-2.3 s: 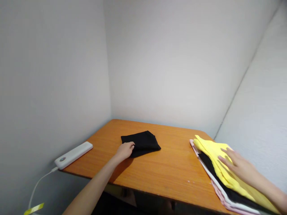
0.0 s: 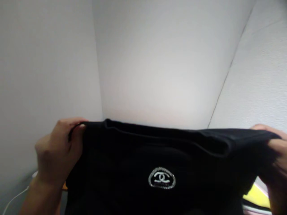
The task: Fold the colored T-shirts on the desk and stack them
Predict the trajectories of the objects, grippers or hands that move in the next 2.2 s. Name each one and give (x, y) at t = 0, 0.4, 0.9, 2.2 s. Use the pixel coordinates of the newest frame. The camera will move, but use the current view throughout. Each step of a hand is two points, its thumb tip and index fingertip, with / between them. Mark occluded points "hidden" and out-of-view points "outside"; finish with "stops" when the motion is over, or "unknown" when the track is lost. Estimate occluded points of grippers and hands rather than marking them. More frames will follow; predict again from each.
black T-shirt with white logo: (161, 179) (148, 166) (147, 171) (145, 164)
left hand: (80, 130)/(85, 124) (125, 118)/(125, 116) (132, 141)/(128, 136) (138, 142)/(134, 137)

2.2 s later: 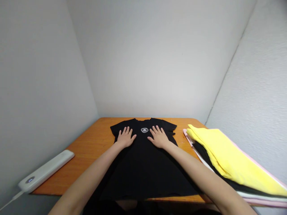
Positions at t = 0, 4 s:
right hand: (148, 137)/(151, 129) (133, 132)/(138, 124)

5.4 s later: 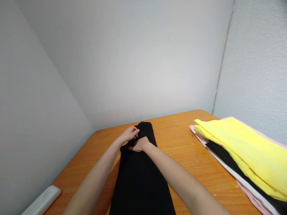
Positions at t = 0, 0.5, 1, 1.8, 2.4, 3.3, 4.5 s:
black T-shirt with white logo: (141, 170) (143, 171) (144, 171) (145, 188) (141, 203) outside (144, 184)
left hand: (138, 130)/(137, 133) (130, 150)/(133, 140) (126, 154)/(136, 143) (128, 163)/(133, 149) outside (109, 188)/(115, 182) (142, 170)/(139, 156)
right hand: (127, 150)/(129, 139) (133, 147)/(136, 140) (132, 138)/(132, 132) (136, 146)/(134, 135) outside (162, 172)/(162, 173) (143, 172)/(146, 154)

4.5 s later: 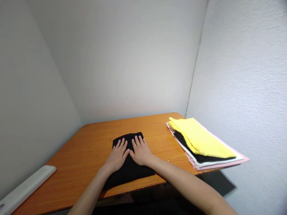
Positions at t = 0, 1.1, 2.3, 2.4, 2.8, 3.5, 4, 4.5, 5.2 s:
yellow T-shirt: (200, 137) (200, 137) (200, 137) (200, 137) (169, 123) (152, 142) (115, 139) (65, 142) (73, 139)
black T-shirt with white logo: (129, 160) (154, 159) (208, 140) (207, 137) (200, 136) (158, 156) (117, 150) (69, 144) (74, 142)
pink T-shirt: (209, 167) (209, 167) (209, 167) (209, 167) (213, 159) (155, 125) (138, 119) (92, 101) (145, 131)
stack of folded T-shirts: (200, 149) (200, 149) (200, 149) (200, 149) (199, 142) (157, 137) (132, 131) (66, 128) (72, 130)
left hand: (128, 151)/(127, 143) (138, 148)/(129, 143) (202, 141)/(201, 131) (216, 148)/(215, 140) (222, 152)/(203, 132) (153, 136)/(150, 128) (111, 138)/(115, 120) (63, 133)/(67, 133) (103, 123)/(104, 124)
right hand: (129, 151)/(133, 140) (150, 135)/(151, 129) (216, 138)/(227, 148) (216, 140)/(226, 146) (216, 135)/(217, 139) unknown

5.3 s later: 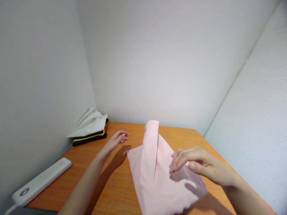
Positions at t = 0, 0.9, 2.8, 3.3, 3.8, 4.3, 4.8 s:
pink T-shirt: (161, 173) (166, 187) outside outside (185, 172) (164, 173) (160, 163)
left hand: (126, 134)/(126, 135) (159, 167)/(158, 175) outside outside (131, 105)/(127, 103) (140, 141)/(136, 136) (140, 134)/(137, 129)
right hand: (186, 165)/(176, 170) (173, 177)/(173, 178) unknown

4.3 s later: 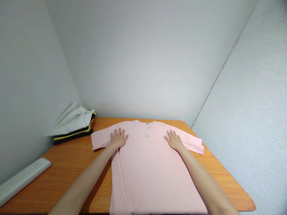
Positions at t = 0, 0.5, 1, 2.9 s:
pink T-shirt: (150, 164) (148, 156) (148, 158) (147, 164)
left hand: (128, 135)/(124, 130) (128, 129)/(125, 124) (127, 127)/(126, 123) (107, 184)/(106, 173)
right hand: (165, 137)/(168, 132) (163, 130)/(165, 126) (166, 130)/(168, 125) (213, 192)/(216, 199)

